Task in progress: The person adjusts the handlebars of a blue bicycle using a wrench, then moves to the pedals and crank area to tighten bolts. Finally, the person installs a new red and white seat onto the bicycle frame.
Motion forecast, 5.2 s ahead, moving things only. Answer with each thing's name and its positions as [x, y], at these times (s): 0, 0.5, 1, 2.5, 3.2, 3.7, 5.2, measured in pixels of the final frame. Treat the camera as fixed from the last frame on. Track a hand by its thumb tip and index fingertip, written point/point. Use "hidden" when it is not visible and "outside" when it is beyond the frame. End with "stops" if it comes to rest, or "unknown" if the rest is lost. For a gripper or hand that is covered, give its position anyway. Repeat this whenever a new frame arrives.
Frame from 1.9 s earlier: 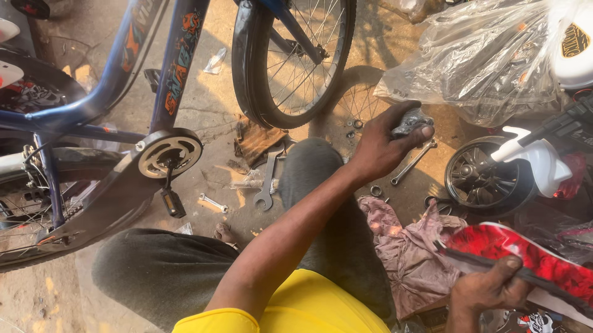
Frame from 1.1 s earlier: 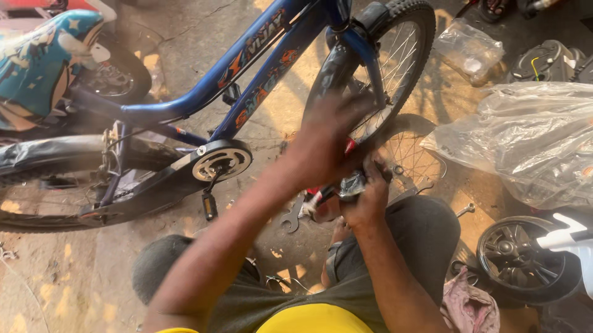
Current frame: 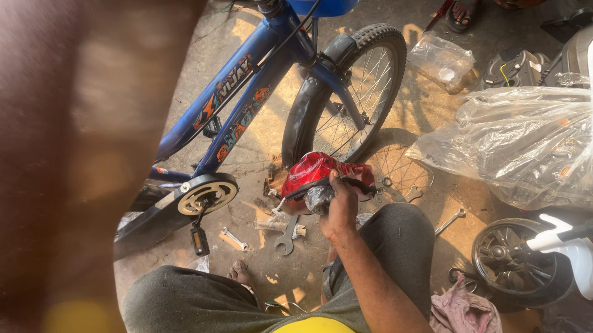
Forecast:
red and grey seat cover: [324, 178] [313, 193] [311, 198] [233, 45] [217, 111] [200, 94] [211, 105]
small dark plastic packet: [318, 199] [307, 217] [311, 225] hidden hidden hidden outside
right hand: [336, 173]/[329, 168] [312, 190]/[307, 191] [304, 201]/[301, 207] [258, 82]/[247, 68] [231, 43]/[248, 18] [177, 77]/[195, 53] [212, 71]/[266, 89]

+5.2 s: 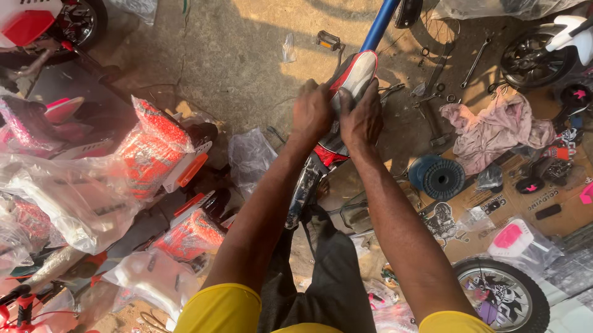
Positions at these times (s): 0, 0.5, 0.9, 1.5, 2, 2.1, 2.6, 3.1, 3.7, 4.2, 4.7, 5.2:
red and grey seat cover: [345, 106] [338, 111] [337, 122] [337, 126] [347, 130] [350, 133] [372, 156] [358, 151] [362, 149] [363, 148] [335, 137] [335, 137]
blue bicycle: [372, 42] [380, 41] [377, 50] [373, 52] [378, 60] [381, 65] [393, 94] [407, 82] [403, 82] [403, 84] [390, 83] [381, 79]
left hand: [328, 98]/[327, 94] [348, 92]/[331, 98] [353, 101]/[332, 107] [355, 110]/[351, 113] [363, 122]/[356, 121] [363, 126]/[359, 126] [386, 151]/[387, 147] [367, 145]/[370, 141] [363, 139]/[370, 136] [364, 139]/[371, 137] [342, 123]/[354, 124] [339, 124]/[347, 124]
right hand: [341, 88]/[378, 76] [343, 92]/[374, 74] [359, 97]/[358, 94] [375, 88]/[358, 109] [386, 94]/[373, 98] [386, 100]/[371, 104] [408, 123]/[384, 131] [386, 125]/[366, 126] [373, 196]/[374, 194] [331, 213]/[329, 218] [314, 210]/[304, 206] [322, 202]/[317, 201]

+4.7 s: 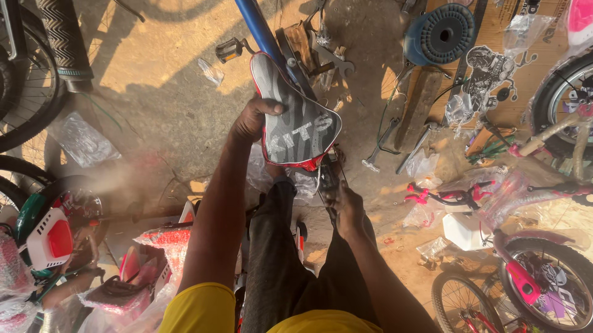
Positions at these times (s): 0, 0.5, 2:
blue bicycle: [267, 44] [262, 47] [254, 43]
right hand: [337, 187]/[327, 189] [334, 177]/[331, 180] [323, 172]/[323, 178]

